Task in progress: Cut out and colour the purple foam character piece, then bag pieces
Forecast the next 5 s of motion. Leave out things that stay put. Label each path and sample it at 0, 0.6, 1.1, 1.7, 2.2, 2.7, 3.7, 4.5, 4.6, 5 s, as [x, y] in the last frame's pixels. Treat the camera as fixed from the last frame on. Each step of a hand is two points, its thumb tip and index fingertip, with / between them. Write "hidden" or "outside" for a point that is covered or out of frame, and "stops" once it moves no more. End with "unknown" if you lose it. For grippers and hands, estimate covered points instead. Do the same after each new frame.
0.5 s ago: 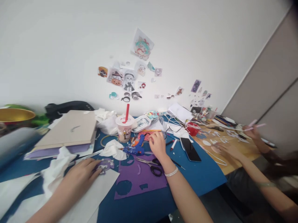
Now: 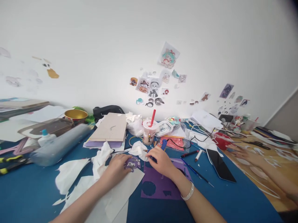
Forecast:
purple foam character piece: [133, 164] [143, 152] [145, 146] [142, 149] [142, 153] [143, 157] [144, 160] stops
black-handled scissors: hidden hidden [170, 170] [171, 167] [157, 164] [158, 173] [158, 174] [157, 173] [157, 174] [158, 176]
left hand: [128, 168]/[133, 158] [141, 156]/[141, 148] [147, 144]/[148, 147] [147, 146]/[146, 148] [147, 151]/[145, 154] [149, 154]/[146, 157] [149, 157]/[146, 159] stops
right hand: [150, 157]/[146, 158] [150, 149]/[148, 154] [177, 176]/[176, 170] [173, 174]/[167, 165] [155, 176]/[152, 163] [151, 182]/[151, 168] [157, 186]/[152, 169] [154, 185]/[153, 170] [155, 186]/[153, 170] [157, 188]/[151, 169]

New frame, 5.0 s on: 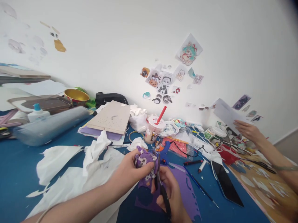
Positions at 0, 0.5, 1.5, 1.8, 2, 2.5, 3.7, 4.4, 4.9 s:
left hand: [154, 162]/[149, 162] [155, 163]/[149, 163] [159, 163]/[151, 168] [158, 165]/[151, 170] [157, 165]/[150, 170] [157, 167]/[148, 171] [157, 168]/[148, 171] [156, 170]/[148, 172] [156, 170]/[146, 173]
right hand: [160, 203]/[152, 174] [161, 202]/[153, 174] [166, 203]/[154, 180] [165, 206]/[155, 182] [163, 204]/[155, 180] [166, 209]/[155, 183] [160, 208]/[154, 180] [159, 208]/[153, 181] [153, 207]/[153, 181]

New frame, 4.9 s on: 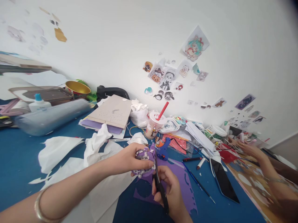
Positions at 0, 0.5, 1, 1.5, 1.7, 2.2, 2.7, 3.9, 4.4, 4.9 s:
purple foam character piece: [145, 160] [145, 162] [143, 162] [143, 162] [146, 148] [148, 138] [150, 142] [148, 138] [148, 142] [149, 147]
black-handled scissors: [157, 180] [158, 182] [157, 180] [162, 179] [165, 164] [165, 166] [168, 185] stops
left hand: [155, 165]/[145, 166] [156, 166]/[146, 168] [155, 166]/[145, 167] [156, 165]/[149, 167] [153, 145]/[152, 154] [147, 140]/[155, 137] [150, 145]/[151, 130] [144, 132]/[141, 138] [141, 128]/[138, 138] [153, 145]/[153, 151]
right hand: [151, 199]/[152, 174] [159, 204]/[152, 174] [155, 201]/[154, 177] [159, 199]/[155, 172] [158, 168]/[165, 157] [170, 169]/[171, 158] [162, 142]/[159, 144] [158, 136]/[156, 139] [158, 139]/[157, 144] [157, 142]/[155, 145]

